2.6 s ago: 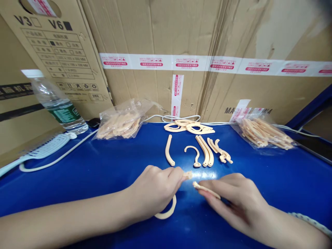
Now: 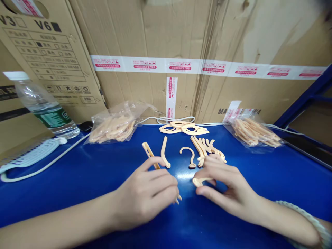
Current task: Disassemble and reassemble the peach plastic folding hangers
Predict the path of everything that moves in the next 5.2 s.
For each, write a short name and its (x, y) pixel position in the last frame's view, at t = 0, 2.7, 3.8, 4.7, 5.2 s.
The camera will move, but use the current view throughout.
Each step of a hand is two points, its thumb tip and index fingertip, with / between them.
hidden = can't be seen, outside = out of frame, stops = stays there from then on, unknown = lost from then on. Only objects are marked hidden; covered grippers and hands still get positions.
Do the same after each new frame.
peach plastic folding hanger: (155, 162) (161, 146) (164, 143) stops
peach plastic folding hanger: (195, 129) (195, 129) (193, 129) (198, 118) (179, 172)
peach plastic hanger hook: (204, 181) (186, 152) stops
left hand: (176, 187)/(174, 197) (164, 168)/(175, 162) (164, 168)/(175, 166) (163, 166)/(174, 163) (180, 174)/(179, 175)

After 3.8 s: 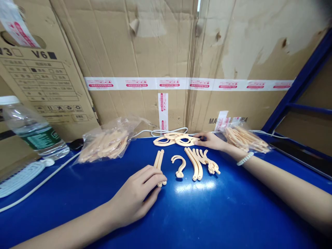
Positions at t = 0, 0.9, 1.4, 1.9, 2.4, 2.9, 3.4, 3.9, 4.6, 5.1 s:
peach plastic folding hanger: (187, 140) (189, 132) (172, 190) (170, 183) (170, 203) (161, 237) (162, 245) (156, 216) (161, 210) (163, 208)
peach hanger end extension: hidden hidden hidden hidden (207, 165) (212, 208) outside (221, 144) (212, 159) (213, 153)
left hand: (157, 187)/(168, 184) (155, 184)/(167, 181) (172, 193)/(172, 194) (155, 172)/(156, 180) (174, 193)/(177, 209) (178, 205)/(182, 219) (179, 209)/(174, 227) (173, 186)/(178, 191) (172, 181)/(177, 178) (167, 173)/(176, 176)
right hand: (194, 143)/(192, 138) (196, 125)/(198, 126) (171, 177)/(170, 175) (199, 170)/(199, 173) (191, 185)/(196, 183) (195, 203)/(182, 207) (204, 231)/(180, 220) (214, 152)/(212, 151) (215, 163)/(207, 150) (217, 176)/(207, 159)

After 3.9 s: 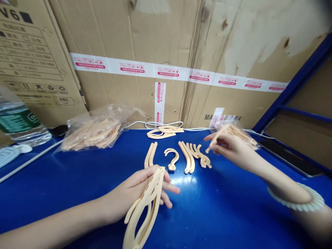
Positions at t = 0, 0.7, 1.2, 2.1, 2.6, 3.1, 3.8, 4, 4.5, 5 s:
peach plastic folding hanger: (145, 207) (151, 201) (154, 199) (162, 192) (160, 192) (155, 184) (155, 184) (156, 183) (158, 190) (160, 185)
peach hanger end extension: (217, 138) (205, 152) (206, 147) (208, 152) stops
curved peach hanger arm: hidden hidden hidden (186, 176) (194, 173) (200, 151) (190, 157) stops
left hand: (165, 178)/(169, 182) (164, 172)/(170, 170) (160, 165)/(168, 168) (167, 183)/(175, 181) (167, 178)/(167, 194) (162, 168)/(160, 187) (163, 169)/(160, 186) (163, 168)/(163, 179) (169, 187)/(167, 179) (166, 179)/(163, 192)
right hand: (209, 146)/(206, 145) (208, 157)/(201, 144) (209, 170)/(200, 153) (181, 216)/(175, 218) (184, 211)/(182, 219) (206, 165)/(194, 170) (202, 168)/(195, 171) (198, 175)/(185, 170) (186, 209)/(166, 202) (185, 208)/(167, 202)

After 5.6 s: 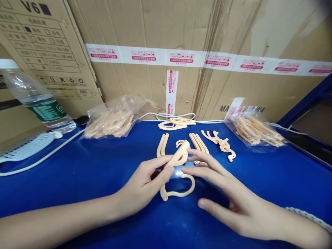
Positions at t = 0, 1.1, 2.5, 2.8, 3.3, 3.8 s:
peach plastic folding hanger: (174, 169) (180, 187) (169, 179) (172, 182) (170, 178) (149, 173)
peach hanger end extension: hidden (219, 209) (211, 144) stops
peach plastic hanger hook: (186, 188) hidden (187, 177) (191, 169) (200, 185) (204, 207)
left hand: (175, 167)/(183, 162) (174, 188)/(173, 189) (172, 160)/(171, 158) (174, 161)/(172, 159) (188, 205)/(185, 205) (183, 214)/(179, 218)
right hand: (203, 197)/(185, 172) (192, 191)/(199, 205) (211, 179)/(196, 170) (196, 205)/(186, 195) (193, 212)/(196, 209) (194, 227)/(195, 214)

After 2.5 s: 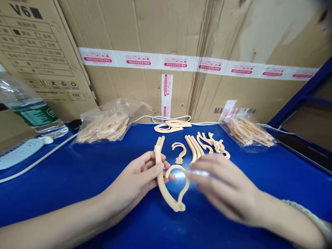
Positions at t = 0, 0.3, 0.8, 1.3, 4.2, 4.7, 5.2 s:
peach plastic folding hanger: (163, 183) (166, 186) (164, 182) (143, 178) (148, 147) stops
peach plastic hanger hook: (182, 180) (186, 172) (196, 188) (198, 208) (179, 151) stops
left hand: (167, 163)/(166, 161) (169, 164)/(167, 162) (184, 208)/(180, 209) (178, 218)/(175, 222) (163, 211)/(168, 166) (160, 200)/(167, 161) (157, 200)/(172, 172)
right hand: (206, 181)/(191, 172) (191, 207)/(181, 198) (188, 216)/(191, 212) (188, 231)/(190, 217) unknown

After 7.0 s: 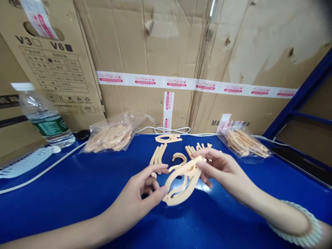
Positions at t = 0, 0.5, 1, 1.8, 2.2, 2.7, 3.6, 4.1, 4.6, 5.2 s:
peach plastic folding hanger: (183, 182) (175, 182) (173, 182) (153, 230) (153, 238) (147, 229) (162, 182) (169, 192) (166, 186) (162, 183)
peach hanger end extension: hidden hidden (211, 144) (210, 202) (212, 234) (214, 185) (216, 154) (209, 155) stops
curved peach hanger arm: hidden hidden hidden hidden hidden hidden hidden hidden (195, 168) (220, 159)
left hand: (168, 185)/(170, 170) (168, 181)/(163, 184) (162, 174)/(160, 184) (177, 206)/(175, 212) (175, 203)/(170, 219) (174, 195)/(165, 214) (164, 168)/(165, 157) (173, 183)/(175, 176) (170, 179)/(171, 190) (164, 170)/(164, 179)
right hand: (197, 161)/(192, 156) (194, 178)/(193, 178) (201, 160)/(201, 162) (190, 200)/(180, 205) (188, 211)/(185, 215) (192, 219)/(181, 222) (217, 152)/(214, 145) (183, 212)/(175, 211) (188, 196)/(183, 197) (202, 178)/(195, 183)

